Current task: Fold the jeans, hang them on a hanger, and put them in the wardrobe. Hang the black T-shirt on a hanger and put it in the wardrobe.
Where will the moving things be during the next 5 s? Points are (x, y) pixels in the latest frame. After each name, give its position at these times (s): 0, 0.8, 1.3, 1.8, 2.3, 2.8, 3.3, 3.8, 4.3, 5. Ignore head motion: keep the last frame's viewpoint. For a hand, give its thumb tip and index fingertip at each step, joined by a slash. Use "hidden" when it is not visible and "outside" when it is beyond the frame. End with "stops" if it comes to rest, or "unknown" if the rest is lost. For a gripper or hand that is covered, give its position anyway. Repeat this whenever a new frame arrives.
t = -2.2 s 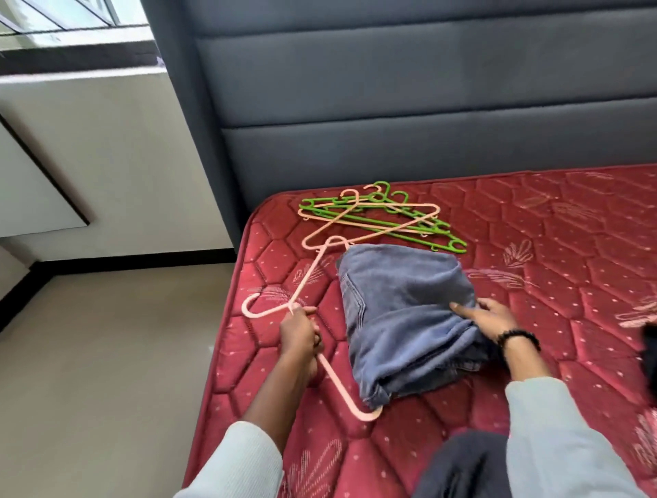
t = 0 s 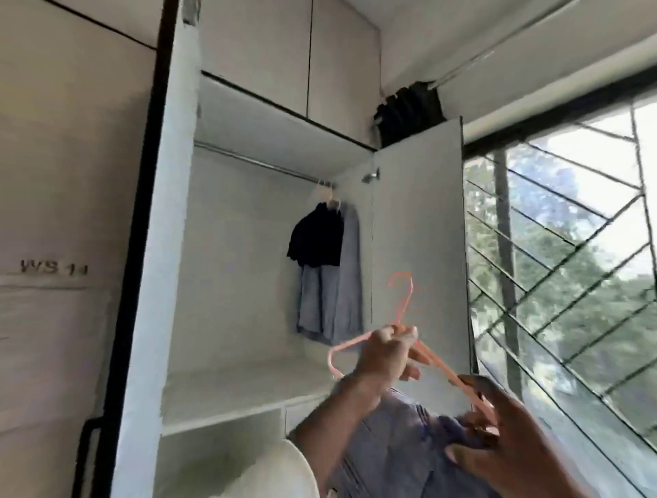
blue denim jeans: hidden (337, 252) (309, 233) (297, 221) (296, 231) (304, 230) (311, 234) hidden hidden hidden
peach plastic hanger: hidden (340, 202) (312, 188) (304, 192) (300, 200) (304, 203) (323, 209) hidden hidden hidden

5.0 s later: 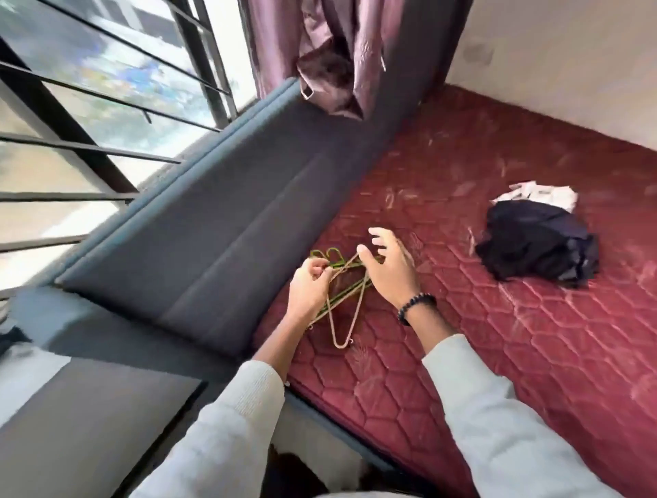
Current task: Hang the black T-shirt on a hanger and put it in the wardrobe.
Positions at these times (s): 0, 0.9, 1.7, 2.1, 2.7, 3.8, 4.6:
black T-shirt: (524, 252) (524, 252) (524, 252) (524, 252) (514, 251) (419, 368) (369, 330)
left hand: (330, 270)/(328, 266) (326, 329)/(325, 328) (334, 333)/(325, 331) (425, 297)/(420, 293) (523, 284)/(516, 269) (421, 356)/(404, 342) (341, 395)/(295, 394)
right hand: (358, 249)/(367, 236) (343, 301)/(342, 288) (333, 306)/(328, 293) (425, 281)/(419, 269) (532, 257)/(531, 249) (398, 352)/(387, 340) (432, 202)/(420, 185)

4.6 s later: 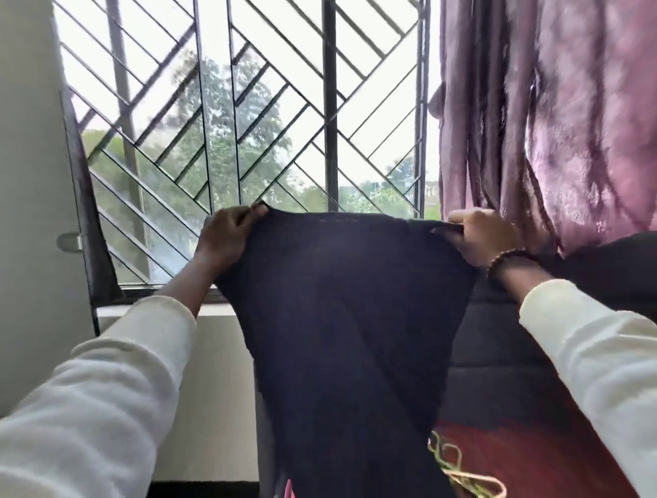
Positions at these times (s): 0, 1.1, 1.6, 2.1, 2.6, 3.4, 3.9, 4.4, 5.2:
black T-shirt: (344, 344) outside outside outside outside outside outside outside outside
peach plastic hanger: (425, 488) (425, 488) (426, 487) (407, 462) (421, 487) (358, 497) outside outside (289, 458)
left hand: (265, 209)/(260, 225) outside outside outside outside outside outside (290, 478)/(290, 483) (295, 461)/(289, 465)
right hand: (429, 231)/(444, 236) outside outside/(466, 475) (445, 436)/(450, 452) (470, 472)/(468, 470) (411, 493)/(420, 488) outside outside (355, 488)/(358, 472)

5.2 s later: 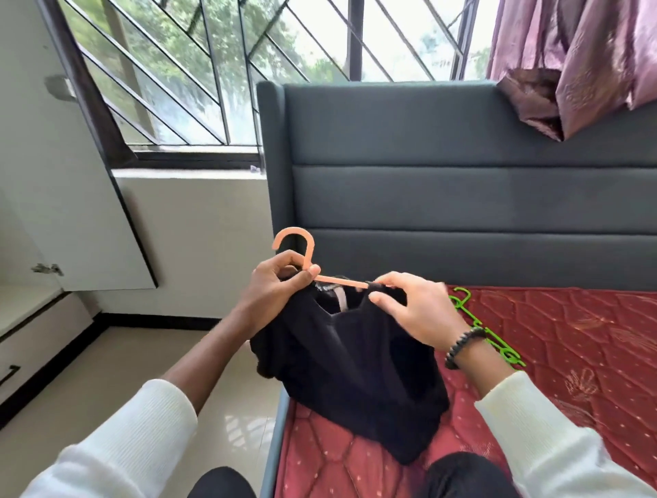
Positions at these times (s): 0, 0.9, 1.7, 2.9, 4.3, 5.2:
black T-shirt: (354, 370) (355, 337) (280, 247) outside outside outside
peach plastic hanger: (311, 275) (341, 145) (235, 109) outside outside outside
left hand: (319, 268)/(313, 276) (301, 171)/(303, 191) (211, 141)/(219, 142) outside outside outside
right hand: (371, 296)/(373, 288) (445, 201)/(444, 203) (333, 155)/(334, 152) outside outside outside

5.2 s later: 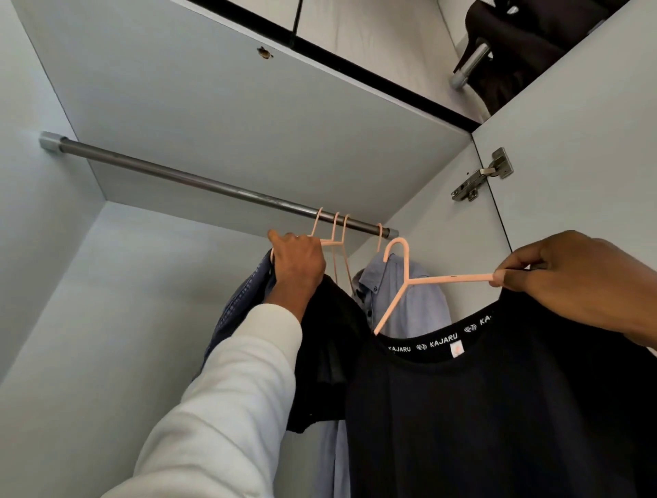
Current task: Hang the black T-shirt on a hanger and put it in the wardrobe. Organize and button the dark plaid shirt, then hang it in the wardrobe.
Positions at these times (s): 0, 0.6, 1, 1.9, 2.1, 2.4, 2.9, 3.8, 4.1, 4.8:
blue denim jeans: (241, 306) (119, 235) (108, 324) (138, 309) (138, 309) (138, 309) (138, 309) hidden hidden hidden
peach plastic hanger: (313, 232) (227, 208) (210, 205) (208, 200) (208, 200) (208, 200) (208, 200) hidden hidden hidden
black T-shirt: (483, 411) (399, 428) (397, 410) (394, 384) (381, 362) (377, 355) (389, 387) (379, 470) (379, 470) hidden
peach plastic hanger: (408, 282) (351, 272) (357, 258) (364, 239) (373, 237) (373, 245) (370, 258) (376, 267) hidden hidden
black trousers on a peach hanger: (313, 354) (170, 344) (159, 337) (204, 324) (204, 324) (204, 324) (204, 324) hidden hidden hidden
dark navy trousers on a peach hanger: (339, 329) (249, 323) (247, 327) (267, 312) (267, 312) (267, 312) (267, 312) (267, 312) hidden hidden
left hand: (312, 248)/(308, 253) (206, 208)/(199, 209) (204, 209)/(190, 215) (365, 292)/(359, 284) (360, 324)/(355, 312) (351, 327)/(346, 315) (370, 336)/(363, 321) outside/(590, 494) unknown
right hand: (492, 272)/(494, 289) (462, 256)/(456, 262) unknown

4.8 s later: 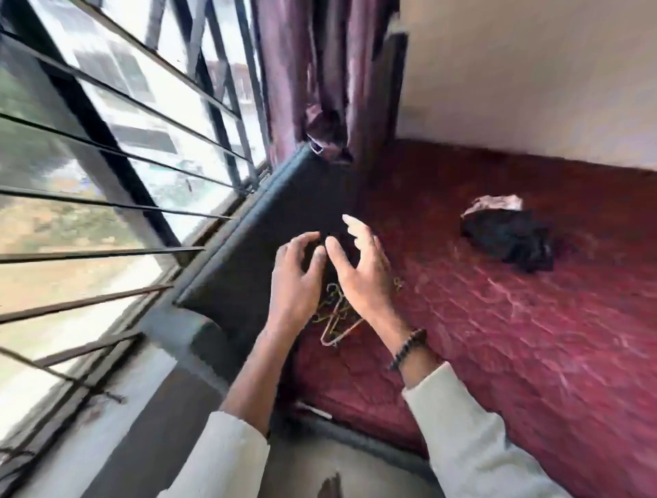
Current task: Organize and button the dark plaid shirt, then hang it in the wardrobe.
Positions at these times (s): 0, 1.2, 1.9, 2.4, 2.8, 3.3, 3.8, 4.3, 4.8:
dark plaid shirt: (508, 238) (508, 238) (508, 238) (507, 240) (475, 242) (440, 263) (418, 278) (418, 284) (433, 283)
brown garment: hidden hidden hidden (495, 276) (495, 276) (495, 276) (495, 276) (496, 259) (512, 240)
left hand: (323, 249)/(320, 236) (425, 241)/(423, 238) (502, 245)/(496, 238) (511, 248)/(506, 239) (469, 252)/(467, 236) (424, 255)/(427, 246) (428, 280)/(419, 277) (437, 287)/(428, 275) (476, 291)/(463, 271)
right hand: (331, 240)/(343, 217) (421, 228)/(422, 222) (498, 242)/(500, 230) (529, 240)/(535, 232) (475, 248)/(469, 254) (456, 249)/(459, 246) (454, 281)/(446, 262) (497, 245)/(483, 233) (470, 270)/(462, 257)

